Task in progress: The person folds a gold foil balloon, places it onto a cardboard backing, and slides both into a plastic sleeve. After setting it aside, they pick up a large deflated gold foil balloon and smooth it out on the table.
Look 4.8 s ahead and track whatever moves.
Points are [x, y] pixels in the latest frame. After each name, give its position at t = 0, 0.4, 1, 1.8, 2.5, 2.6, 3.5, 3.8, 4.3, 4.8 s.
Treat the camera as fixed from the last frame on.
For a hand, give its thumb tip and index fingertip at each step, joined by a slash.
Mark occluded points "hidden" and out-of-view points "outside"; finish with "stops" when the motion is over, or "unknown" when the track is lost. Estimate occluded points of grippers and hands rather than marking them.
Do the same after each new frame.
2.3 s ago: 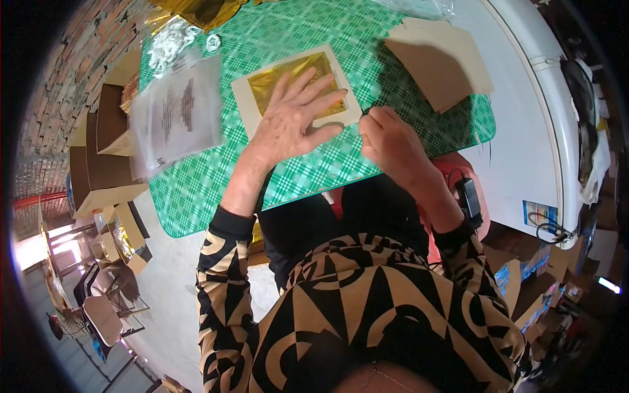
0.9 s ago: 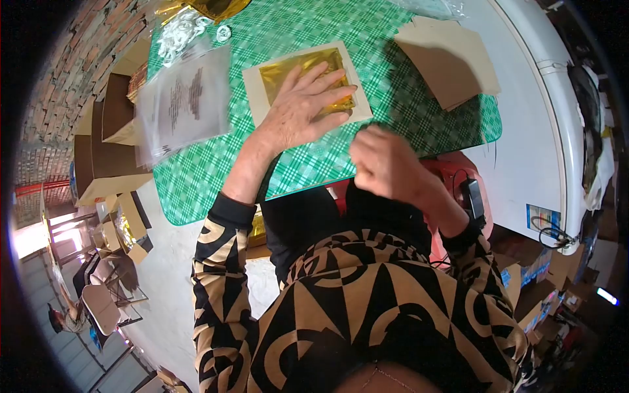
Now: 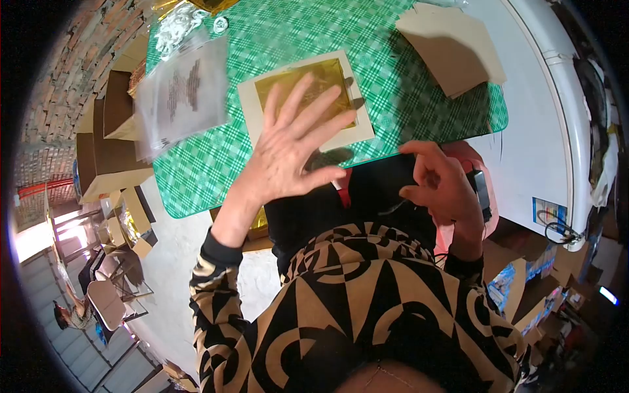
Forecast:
gold balloon and cardboard in plastic sleeve: [305, 102] [305, 102] [298, 130] [291, 143] [290, 143] [290, 143] [263, 78] [281, 82] [257, 103] [260, 109]
thin clear adhesive liner strip: [393, 208] hidden hidden [355, 197] [348, 195] [349, 193] hidden hidden hidden hidden
left hand: [348, 175]/[351, 114] [282, 192]/[279, 171] [273, 192]/[270, 190] [273, 206]/[267, 202] [264, 202]/[249, 200] [264, 202]/[256, 200] [219, 155]/[212, 162] [241, 140]/[228, 143] [217, 156]/[224, 149] [218, 165]/[217, 161]
right hand: [402, 195]/[402, 148] [393, 172]/[387, 137] [381, 167]/[373, 150] [365, 166]/[371, 163] [363, 168]/[371, 158] [363, 165]/[371, 150] [345, 85]/[348, 77] [343, 80]/[346, 73] [339, 109]/[339, 103] [321, 110]/[320, 102]

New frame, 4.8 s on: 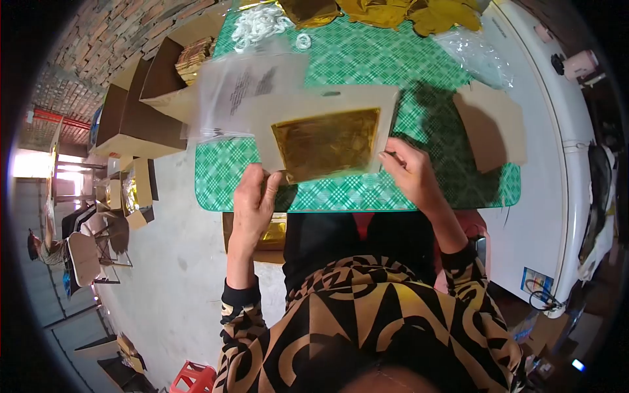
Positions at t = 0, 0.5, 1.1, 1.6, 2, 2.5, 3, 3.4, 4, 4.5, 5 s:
gold balloon and cardboard in plastic sleeve: [326, 138] [329, 153] [326, 138] [151, 219] [222, 244] [237, 229] [258, 227] [258, 227] [258, 227] [258, 227] hidden
left hand: [275, 175]/[273, 171] [274, 171]/[271, 162] [271, 168]/[275, 163] [161, 260]/[164, 252] [218, 267]/[220, 266] [237, 248]/[241, 246] [249, 255]/[248, 253] [240, 246]/[242, 244] [155, 193]/[153, 185] [253, 118]/[258, 97] [297, 56]/[306, 41]
right hand: [381, 158]/[383, 150] [390, 153]/[393, 150] [387, 144]/[388, 140] [462, 294]/[468, 291] [522, 354]/[533, 352] [522, 353]/[528, 342] [525, 365]/[532, 345] [521, 373]/[528, 348] [360, 206]/[351, 184] [290, 106]/[296, 98] [384, 29]/[383, 24]

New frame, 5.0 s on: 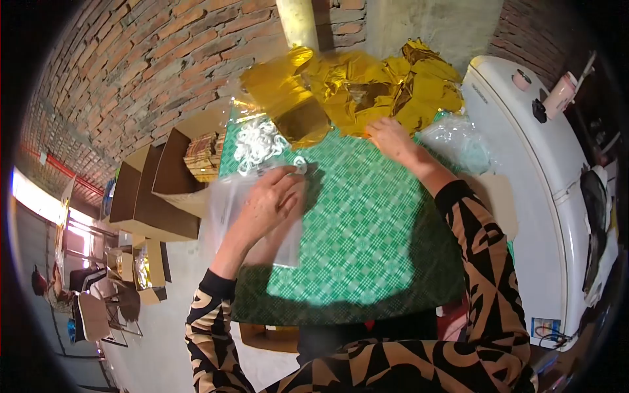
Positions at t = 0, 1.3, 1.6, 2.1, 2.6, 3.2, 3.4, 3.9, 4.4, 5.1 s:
gold foil letter A balloon: [354, 93] [354, 82] [354, 85] [354, 62] [363, 25] [362, 173] [359, 196] [357, 222] [345, 220] [345, 220]
thin clear adhesive liner strip: hidden hidden hidden hidden hidden hidden hidden hidden [362, 266] [179, 216]
left hand: [295, 196]/[302, 180] [369, 118]/[365, 99] [364, 134]/[361, 118] [372, 100]/[362, 76] [373, 80]/[351, 66] [343, 116]/[349, 107] [311, 126]/[323, 127] [296, 221]/[294, 212] [348, 270]/[343, 208] [166, 213]/[169, 215]
right hand: [372, 138]/[371, 132] [366, 95]/[379, 101] [373, 80]/[378, 90] [379, 26]/[380, 29] [390, 38]/[386, 33] [384, 260]/[380, 256] [379, 281]/[379, 280] [371, 315]/[376, 307] [366, 254]/[354, 260] [311, 156]/[308, 144]

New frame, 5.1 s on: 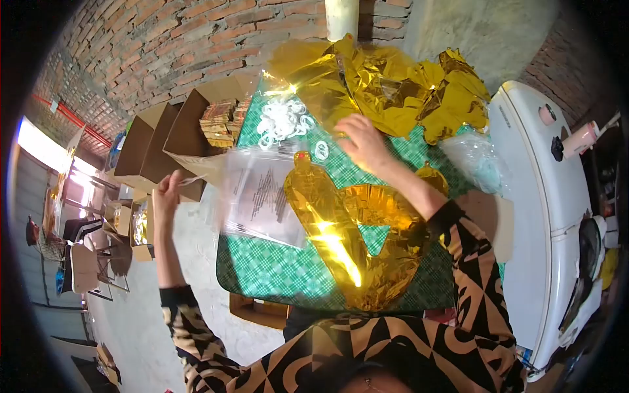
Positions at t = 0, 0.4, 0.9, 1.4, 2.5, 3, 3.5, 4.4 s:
large gold foil balloon: [313, 77] [313, 77] [313, 79] [310, 81] [312, 79] [313, 77] [313, 76] [313, 58]
left hand: [178, 176]/[181, 178] [164, 181]/[161, 182] [256, 120]/[243, 128] [331, 113]/[328, 107] [326, 96]/[323, 104] [319, 87]/[323, 94] [330, 101]/[327, 92] [290, 49]/[288, 43]
right hand: [337, 144]/[335, 131] [353, 131]/[350, 129] [342, 122]/[356, 122] [341, 112]/[349, 114] [347, 115]/[349, 109] [345, 106]/[349, 103] [345, 99]/[351, 92] [321, 109]/[322, 96]

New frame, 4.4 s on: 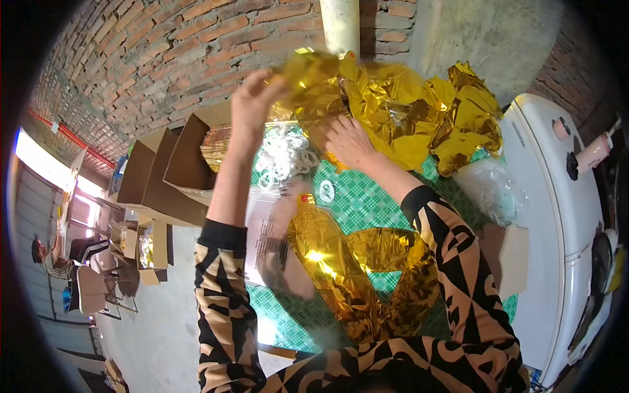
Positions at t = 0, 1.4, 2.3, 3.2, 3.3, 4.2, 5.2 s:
large gold foil balloon: [313, 84] [141, 196] [147, 205] [138, 148] [142, 140] [354, 111] [369, 194]
left hand: [284, 81]/[282, 73] [96, 192]/[96, 187] [99, 202]/[99, 195] unknown
right hand: [325, 142]/[324, 126] [307, 95]/[320, 81] [308, 76]/[307, 74] unknown

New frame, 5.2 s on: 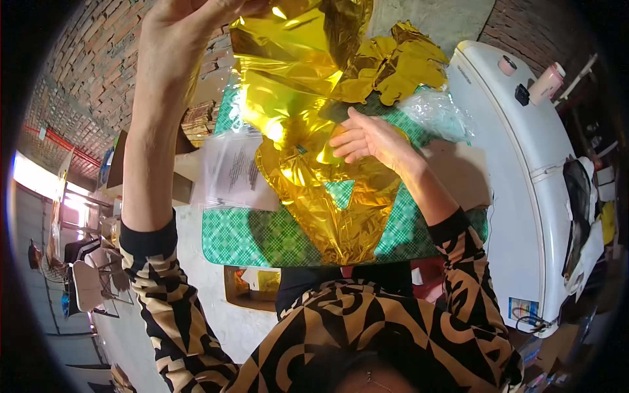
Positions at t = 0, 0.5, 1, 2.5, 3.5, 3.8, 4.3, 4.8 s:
large gold foil balloon: [293, 79] [295, 70] [344, 183] [345, 187] [346, 194] [346, 191] [351, 182] [353, 178]
left hand: outside [167, 57]/[181, 38] [330, 258]/[329, 252] [332, 264]/[337, 239] [316, 221]/[322, 205] [316, 220]/[320, 206] [353, 211]/[349, 181] [353, 213]/[347, 181]
right hand: [352, 107]/[339, 128] [368, 84]/[363, 92] [369, 113]/[369, 109] [360, 265]/[351, 238] [347, 271]/[341, 247] [346, 270]/[340, 246] [344, 271]/[341, 246] [331, 190]/[327, 165]

